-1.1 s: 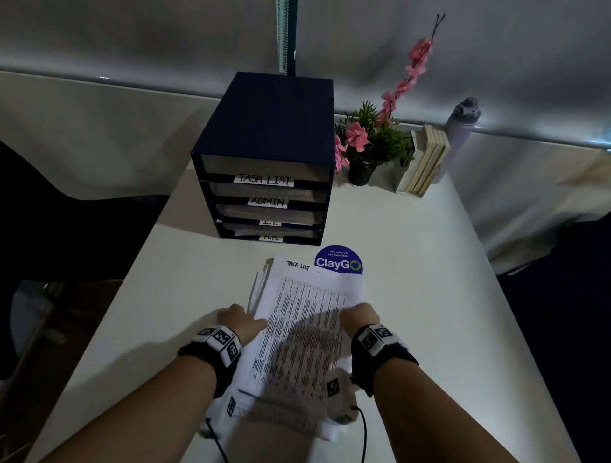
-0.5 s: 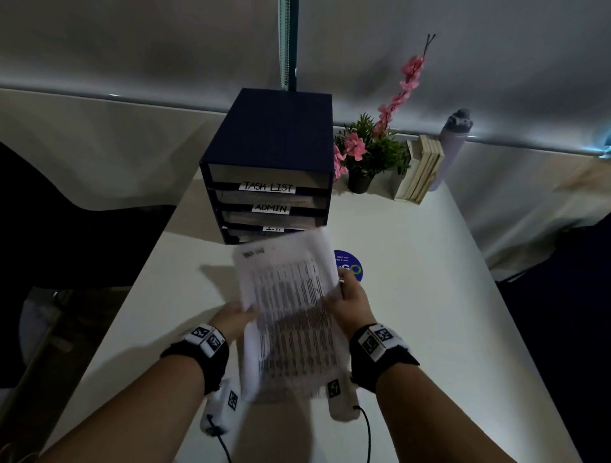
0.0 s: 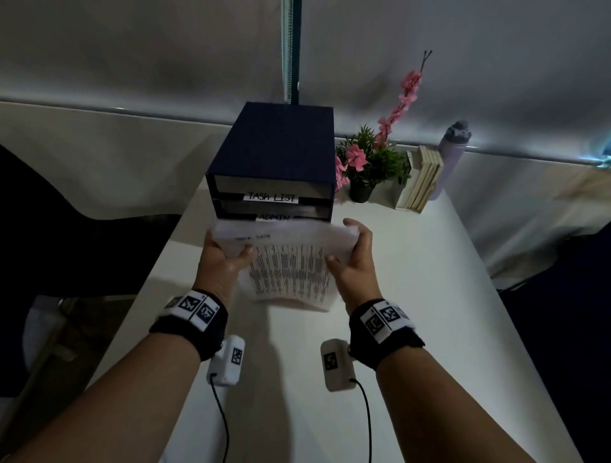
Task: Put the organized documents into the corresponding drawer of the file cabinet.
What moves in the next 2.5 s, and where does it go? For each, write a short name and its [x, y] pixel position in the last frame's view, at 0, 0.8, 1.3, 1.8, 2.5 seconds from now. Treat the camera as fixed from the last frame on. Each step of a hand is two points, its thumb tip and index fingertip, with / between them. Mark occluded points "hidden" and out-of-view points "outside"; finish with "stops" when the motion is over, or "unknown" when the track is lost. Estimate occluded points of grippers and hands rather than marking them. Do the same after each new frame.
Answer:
stack of printed task list papers: [286, 263] [270, 268] [270, 218] [276, 191] [276, 186]
left hand: [250, 252]/[241, 228] [225, 253]/[215, 247] [227, 244]/[226, 230] [244, 189]/[239, 193] [245, 188]/[242, 189]
right hand: [329, 258]/[341, 224] [310, 244]/[314, 249] [312, 202]/[311, 210] [313, 206]/[310, 193] [311, 200]/[305, 192]

